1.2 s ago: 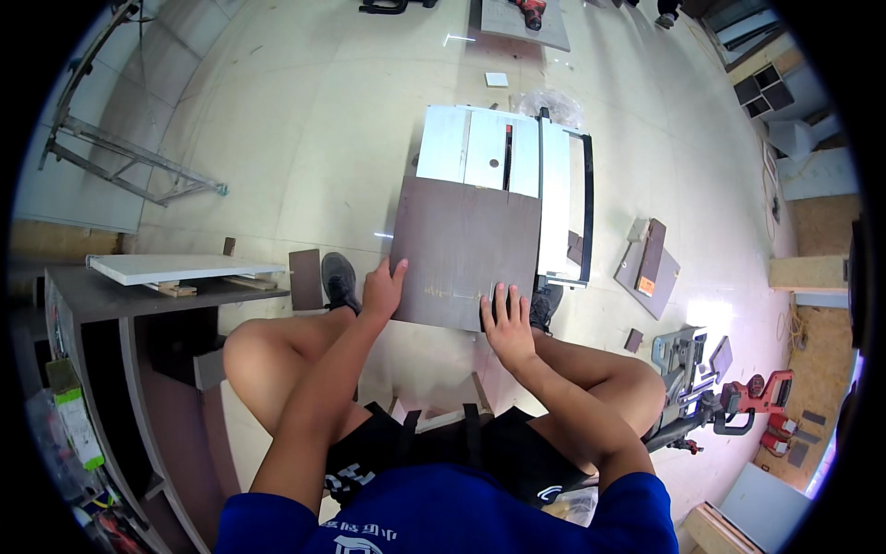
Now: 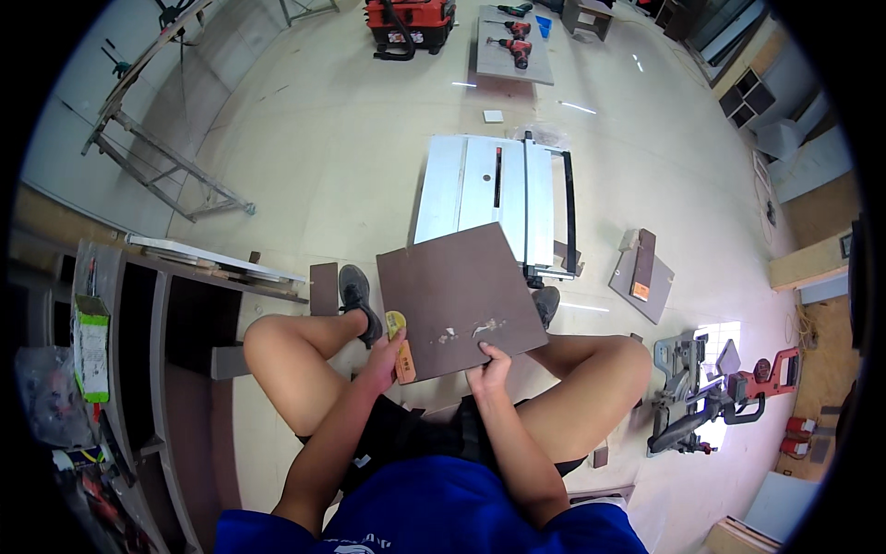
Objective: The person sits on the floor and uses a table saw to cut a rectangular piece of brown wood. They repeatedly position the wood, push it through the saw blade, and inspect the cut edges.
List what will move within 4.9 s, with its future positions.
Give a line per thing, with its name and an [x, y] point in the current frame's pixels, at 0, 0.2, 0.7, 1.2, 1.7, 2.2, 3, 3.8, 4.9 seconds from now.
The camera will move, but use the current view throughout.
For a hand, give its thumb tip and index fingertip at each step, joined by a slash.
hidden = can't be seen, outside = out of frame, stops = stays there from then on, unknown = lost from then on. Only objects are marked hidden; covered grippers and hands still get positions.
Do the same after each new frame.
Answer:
brown rectangular wooden board: [458, 299] [448, 301] [456, 289] [465, 279] [469, 255] [404, 274] [292, 235] [289, 240] [287, 248]
left hand: [398, 324]/[411, 327] [398, 331]/[400, 331] [409, 308]/[408, 310] [417, 287]/[411, 291] [422, 260]/[414, 265] [346, 282]/[341, 284] [227, 282]/[239, 280] [246, 294]/[256, 290] [237, 296]/[248, 291]
right hand: [483, 344]/[484, 324] [475, 348]/[476, 328] [467, 356]/[466, 349] [471, 338]/[465, 346] [480, 310]/[470, 320] [440, 371]/[440, 369] [498, 283]/[494, 282] [462, 265]/[454, 265] [544, 243]/[541, 252]

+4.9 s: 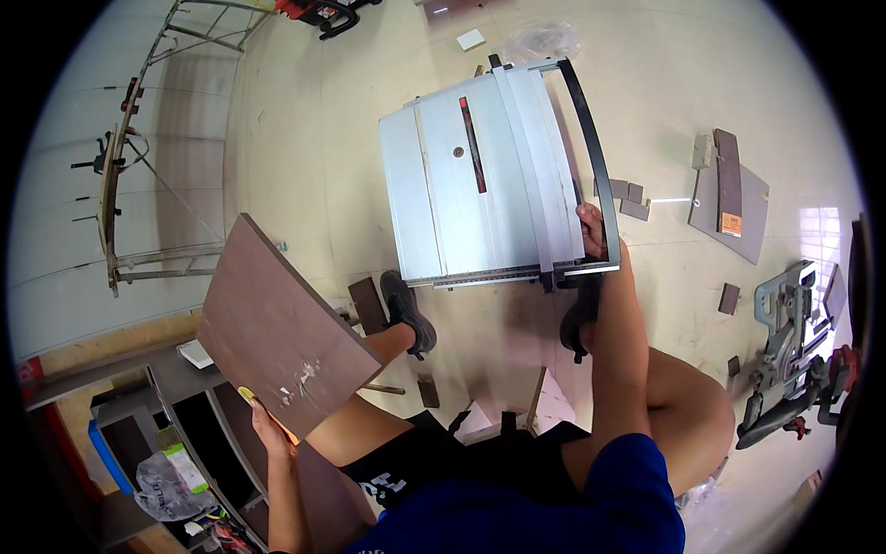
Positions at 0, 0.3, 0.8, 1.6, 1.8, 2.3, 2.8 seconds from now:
brown rectangular wooden board: [281, 330] [291, 327] [296, 327] [319, 330] stops
left hand: [252, 401]/[265, 383] [253, 400]/[266, 386] [268, 397]/[278, 393] [292, 405]/[295, 399] [283, 408]/[287, 397] stops
right hand: [575, 205]/[575, 216] [606, 201]/[606, 211] [538, 266]/[526, 267] [519, 250]/[505, 252] [519, 253]/[503, 256] [509, 256]/[500, 252] [507, 252]/[496, 255]

